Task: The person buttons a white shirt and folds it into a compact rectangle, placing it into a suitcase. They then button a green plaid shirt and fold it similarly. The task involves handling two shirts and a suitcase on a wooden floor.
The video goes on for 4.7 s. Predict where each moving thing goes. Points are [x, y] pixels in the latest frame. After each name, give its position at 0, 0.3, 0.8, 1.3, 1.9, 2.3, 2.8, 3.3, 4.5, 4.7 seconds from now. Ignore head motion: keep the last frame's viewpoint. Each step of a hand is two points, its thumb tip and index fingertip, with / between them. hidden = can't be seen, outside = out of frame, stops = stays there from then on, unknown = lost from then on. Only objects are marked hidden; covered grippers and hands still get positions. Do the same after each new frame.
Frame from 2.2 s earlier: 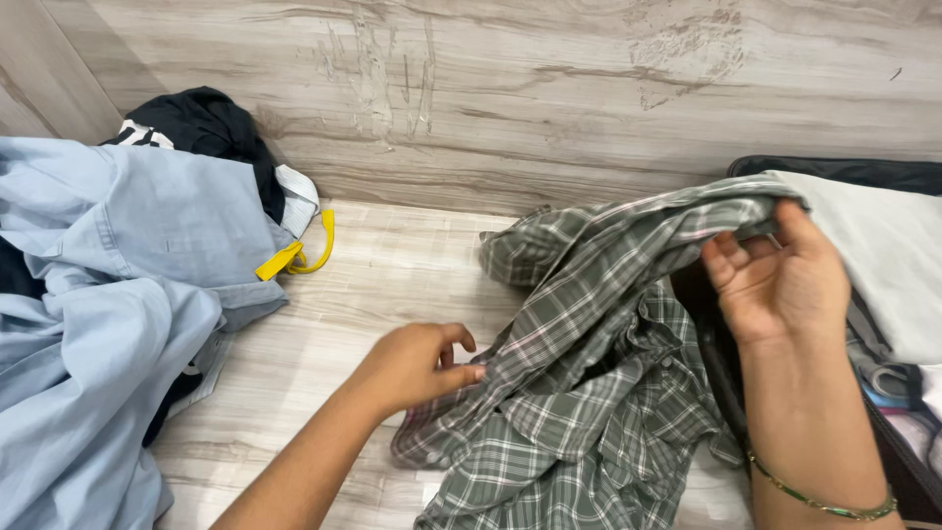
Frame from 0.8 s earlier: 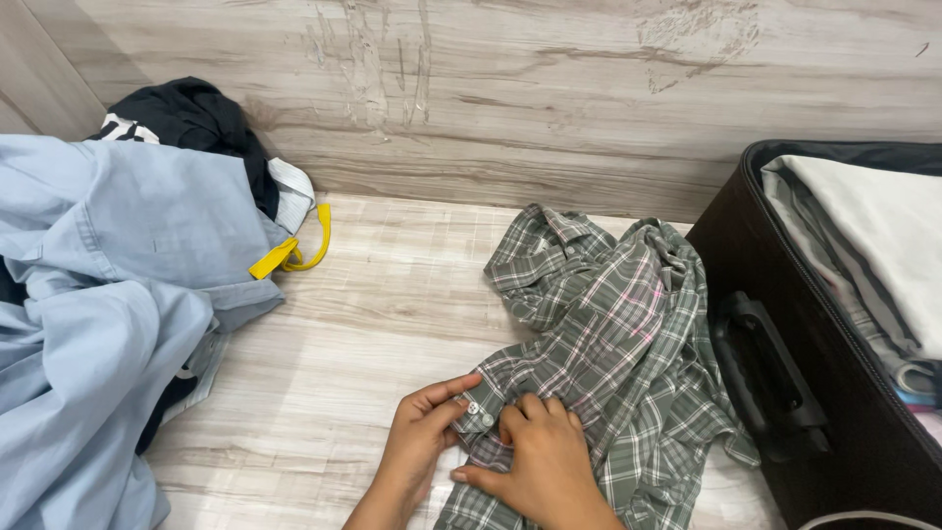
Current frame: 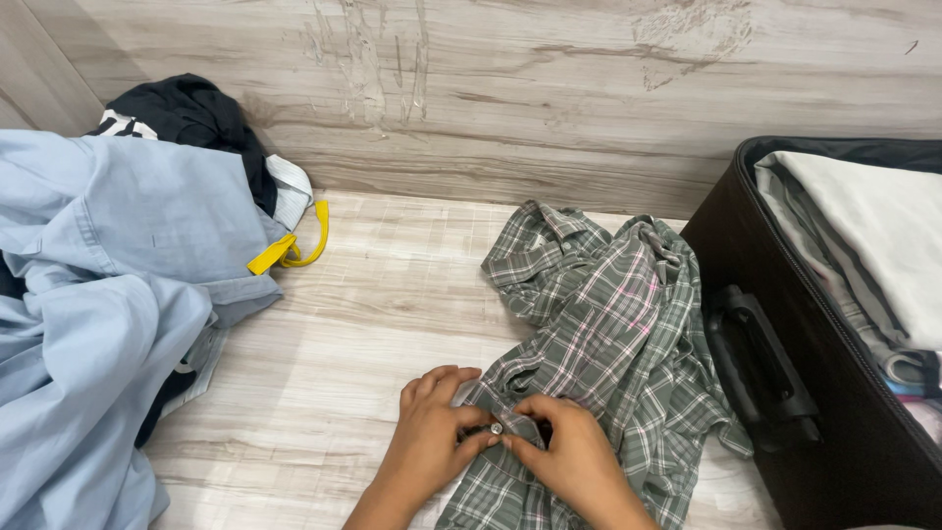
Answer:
green plaid shirt: [606, 368] [600, 364] [603, 358] [602, 355] [601, 359] [601, 360] [595, 340] [567, 323] [559, 309] [560, 310]
left hand: [494, 440]/[494, 421] [494, 373]/[487, 371] [512, 364]/[509, 360] [516, 367]/[512, 365] [526, 374]/[522, 364] [525, 370]/[517, 373] [563, 461]/[555, 434] [429, 309]/[426, 289] [433, 487]/[452, 429] [440, 439]/[449, 408]
right hand: [513, 430]/[525, 417] [530, 377]/[533, 374] [531, 377]/[523, 365] [531, 379]/[520, 368] [544, 380]/[535, 377] [531, 384]/[528, 381] [613, 352]/[586, 345] [500, 452]/[498, 425] [609, 377]/[570, 352] [569, 368]/[541, 329]

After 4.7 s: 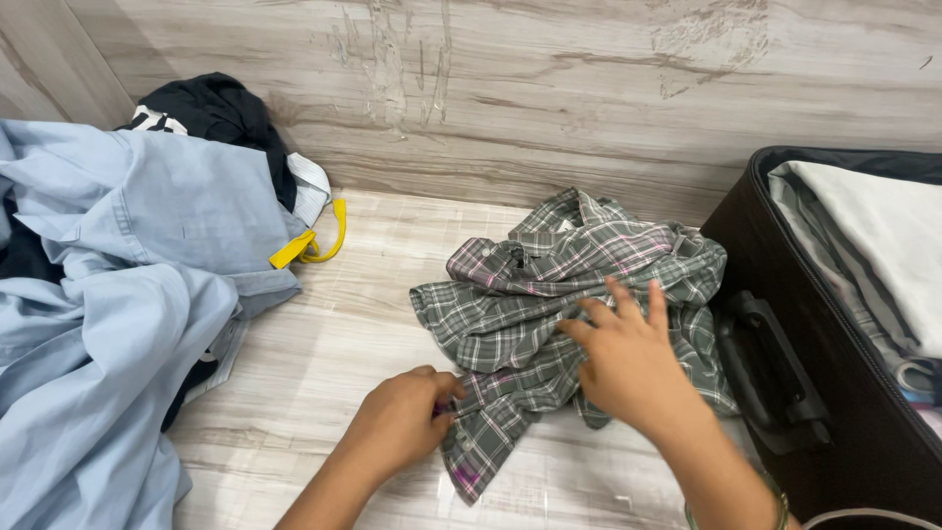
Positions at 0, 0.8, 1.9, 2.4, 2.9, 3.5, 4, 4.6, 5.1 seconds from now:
green plaid shirt: [571, 312] [574, 317] [572, 314] [572, 315] [572, 313] [570, 313] [572, 314] [579, 314] [583, 336]
left hand: [451, 433]/[460, 405] [478, 411]/[470, 410] [483, 434]/[483, 420] [480, 424]/[474, 417] [487, 418]/[485, 401] [485, 422]/[488, 409] [499, 419]/[493, 407] [491, 393]/[488, 388] [586, 397]/[592, 322]
right hand: [580, 368]/[553, 330] [481, 448]/[490, 425] [491, 435]/[493, 407] [498, 427]/[500, 411] [506, 421]/[503, 402] [503, 424]/[507, 411] [513, 415]/[505, 397] [503, 410]/[497, 397] [645, 305]/[645, 293]

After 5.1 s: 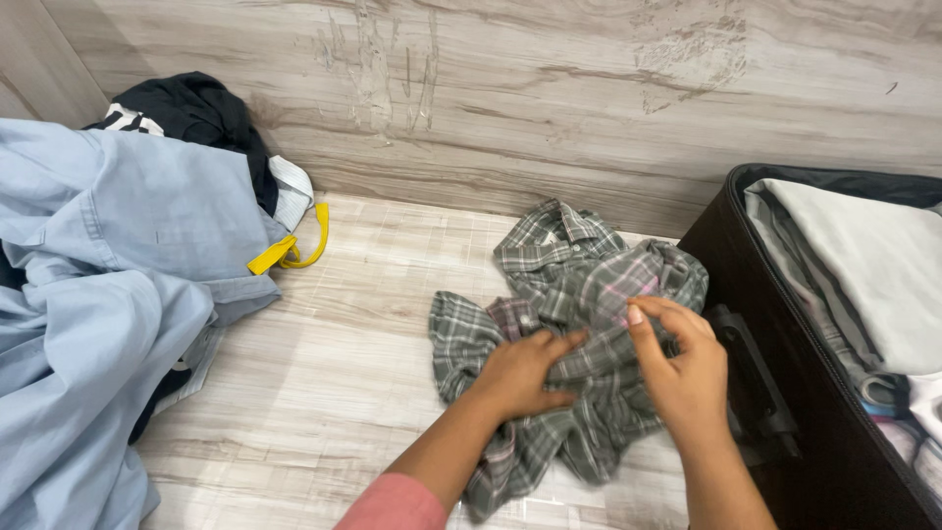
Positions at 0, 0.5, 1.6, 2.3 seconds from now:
green plaid shirt: [571, 346] [433, 342] [474, 390] [411, 338]
left hand: [573, 408]/[580, 333] [324, 175]/[298, 140] [421, 357]/[394, 347] [148, 212]/[158, 207]
right hand: [631, 318]/[632, 306] [626, 310]/[635, 271] [528, 350]/[512, 291] [668, 283]/[681, 243]

